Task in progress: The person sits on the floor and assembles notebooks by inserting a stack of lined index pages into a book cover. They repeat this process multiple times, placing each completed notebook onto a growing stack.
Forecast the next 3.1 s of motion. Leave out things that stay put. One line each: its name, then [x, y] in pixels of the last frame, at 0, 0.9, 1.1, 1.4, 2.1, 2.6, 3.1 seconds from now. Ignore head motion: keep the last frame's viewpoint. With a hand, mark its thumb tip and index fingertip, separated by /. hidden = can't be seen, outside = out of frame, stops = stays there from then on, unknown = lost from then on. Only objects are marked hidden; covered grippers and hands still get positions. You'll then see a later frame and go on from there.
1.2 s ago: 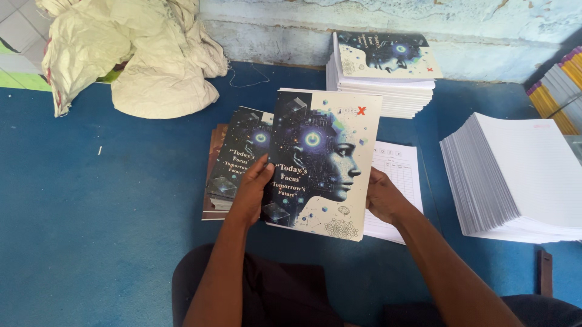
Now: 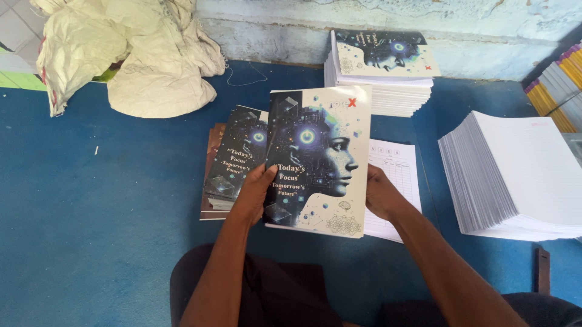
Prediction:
notebook with futuristic face cover: [316, 162] [314, 168] [317, 175] [328, 168] [413, 45] [398, 39] [391, 52]
right hand: [348, 182]/[342, 171] [347, 181]/[354, 164] [356, 185]/[348, 175] [365, 178]/[358, 169] [415, 73]/[409, 72] [393, 62]/[395, 58] [385, 71]/[383, 73]

